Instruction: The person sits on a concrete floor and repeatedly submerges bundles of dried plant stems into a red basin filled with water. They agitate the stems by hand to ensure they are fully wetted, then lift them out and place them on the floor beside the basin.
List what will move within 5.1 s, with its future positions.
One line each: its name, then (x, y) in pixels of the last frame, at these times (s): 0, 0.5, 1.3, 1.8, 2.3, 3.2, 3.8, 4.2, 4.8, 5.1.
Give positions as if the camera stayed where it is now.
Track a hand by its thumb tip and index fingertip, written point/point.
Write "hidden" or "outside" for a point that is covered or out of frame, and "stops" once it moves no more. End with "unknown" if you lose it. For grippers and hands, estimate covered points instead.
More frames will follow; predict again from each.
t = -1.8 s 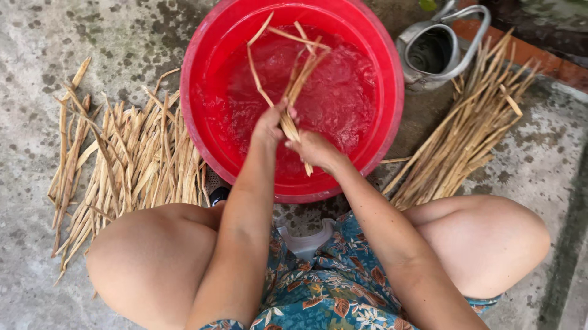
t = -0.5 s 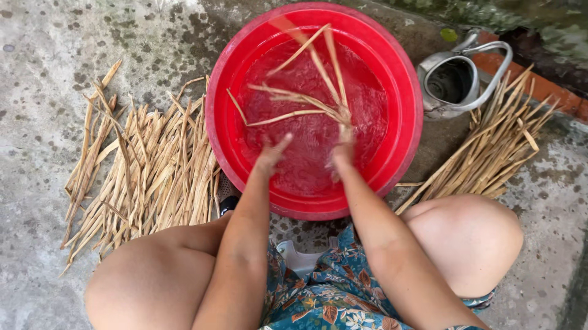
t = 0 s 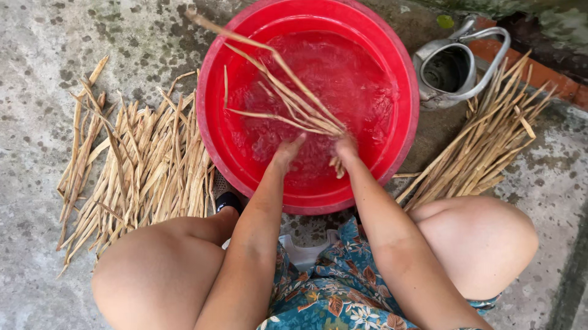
bundle of dried plant stems: (289, 96) (277, 85) (312, 79) (286, 97) (272, 91) (509, 158) hidden hidden hidden hidden
left hand: (308, 130)/(292, 136) (266, 54)/(275, 58) (278, 120)/(271, 120) (313, 130)/(305, 142) (268, 56)/(277, 63) (243, 54)/(249, 54) outside (134, 113)/(123, 100) (198, 165)/(184, 161) (194, 176)/(184, 172)
right hand: (333, 142)/(328, 132) (322, 135)/(323, 141) (337, 121)/(337, 123) (323, 138)/(318, 136) (319, 138)/(331, 141) (482, 181)/(477, 185) (452, 194)/(450, 200) (503, 164)/(502, 163) (410, 98)/(404, 77) (403, 104)/(404, 86)

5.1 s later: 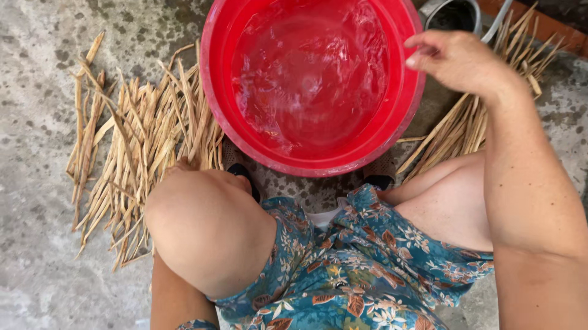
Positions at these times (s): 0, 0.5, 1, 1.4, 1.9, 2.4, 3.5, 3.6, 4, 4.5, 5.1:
bundle of dried plant stems: hidden hidden (126, 122) (143, 43) (280, 49) (283, 59) (288, 75) (294, 78) (302, 65) (292, 64) (297, 38)
left hand: (198, 159)/(188, 156) (165, 150)/(160, 142) (140, 137)/(138, 132) (147, 69)/(134, 55) (277, 54)/(264, 30) (294, 95)/(279, 86) (295, 110)/(292, 106) (293, 111)/(285, 111) (323, 101)/(313, 107) (252, 23)/(264, 25) (314, 40)/(321, 47)
right hand: (409, 66)/(409, 48) (420, 56)/(416, 35) (425, 52)/(422, 31) (422, 53)/(419, 32) (415, 65)/(411, 46) (327, 74)/(340, 52) (303, 129)/(301, 133) (317, 118)/(313, 122) (305, 121)/(302, 122) (358, 106)/(367, 116) (313, 94)/(312, 98)

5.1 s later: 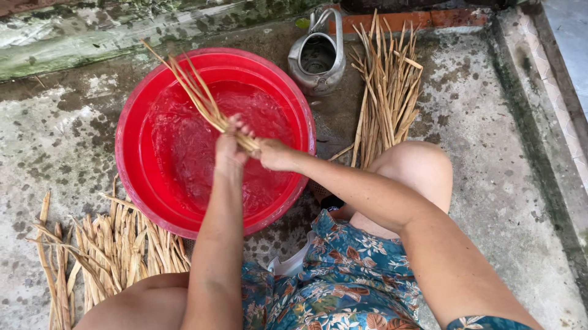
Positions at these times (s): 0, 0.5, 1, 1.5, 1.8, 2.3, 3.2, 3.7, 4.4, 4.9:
bundle of dried plant stems: (216, 117) (223, 153) (238, 115) (280, 85) (246, 115) (253, 108) (207, 103) (221, 107) (226, 99) (224, 150)
left hand: (230, 112)/(240, 114) (110, 153)/(137, 149) (237, 104)/(247, 102) (155, 139)/(173, 145) (244, 98)/(254, 94) (134, 135)/(169, 131) (231, 92)/(227, 80) (244, 103)/(257, 104) (173, 123)/(203, 119) (154, 132)/(167, 127)
right hand: (252, 152)/(254, 155) (290, 152)/(293, 156) (269, 145)/(275, 155) (304, 104)/(293, 98) (267, 140)/(264, 140) (294, 122)/(292, 129) (287, 81)/(273, 89) (265, 132)/(271, 139) (281, 123)/(279, 123) (285, 160)/(288, 164)

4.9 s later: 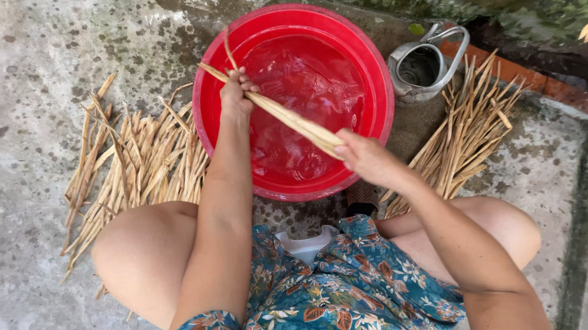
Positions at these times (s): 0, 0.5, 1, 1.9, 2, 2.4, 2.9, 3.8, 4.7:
bundle of dried plant stems: (280, 113) (333, 78) (283, 120) (273, 114) (273, 112) (335, 63) (283, 93) (298, 91) (260, 110)
left hand: (225, 64)/(238, 66) (292, 77)/(315, 85) (228, 68)/(242, 72) (231, 62)/(245, 66) (224, 63)/(237, 66) (215, 66)/(239, 85) (280, 57)/(293, 66) (305, 136)/(293, 132) (271, 141)/(269, 146)
right hand: (335, 150)/(334, 155) (347, 114)/(344, 111) (332, 160)/(333, 164) (326, 156)/(328, 159) (329, 155)/(330, 158) (366, 110)/(360, 113) (325, 140)/(325, 142) (315, 130)/(320, 124) (329, 137)/(333, 135)

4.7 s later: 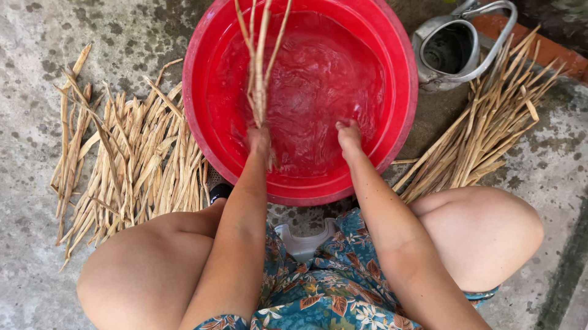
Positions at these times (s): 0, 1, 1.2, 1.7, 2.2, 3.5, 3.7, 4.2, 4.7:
bundle of dried plant stems: (259, 82) (266, 68) (283, 74) (335, 52) (286, 93) (316, 75) (293, 90) (345, 67) (324, 44)
left hand: (271, 118)/(269, 122) (275, 127)/(269, 134) (318, 148)/(312, 146) (333, 71)/(335, 81) (237, 37)/(247, 36) (297, 20)/(307, 25) (195, 3)/(214, 3) (353, 50)/(368, 53) (336, 35)/(348, 21)
right hand: (334, 116)/(338, 112) (328, 108)/(351, 108) (294, 121)/(300, 115) (337, 85)/(331, 71) (339, 140)/(336, 120) (329, 110)/(332, 113) (350, 134)/(353, 141) (346, 94)/(337, 98) (366, 77)/(344, 92)

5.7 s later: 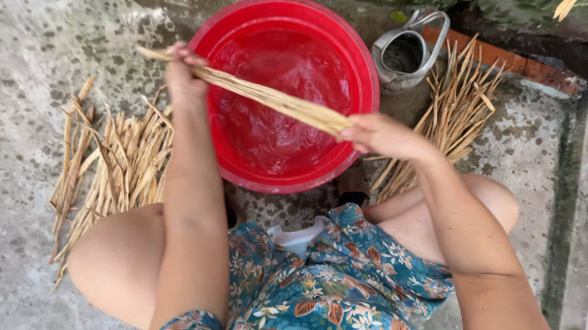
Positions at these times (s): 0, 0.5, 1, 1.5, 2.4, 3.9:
bundle of dried plant stems: (262, 94) (286, 71) (268, 104) (275, 73) (311, 50) (299, 75)
left hand: (170, 42)/(184, 42) (302, 73)/(312, 70) (170, 56)/(190, 51) (284, 68)/(293, 74) (168, 68)/(189, 79) (226, 89)/(239, 90)
right hand: (343, 130)/(342, 141) (307, 118)/(308, 124) (341, 132)/(346, 142) (309, 120)/(310, 130) (374, 96)/(368, 98) (353, 115)/(351, 114)

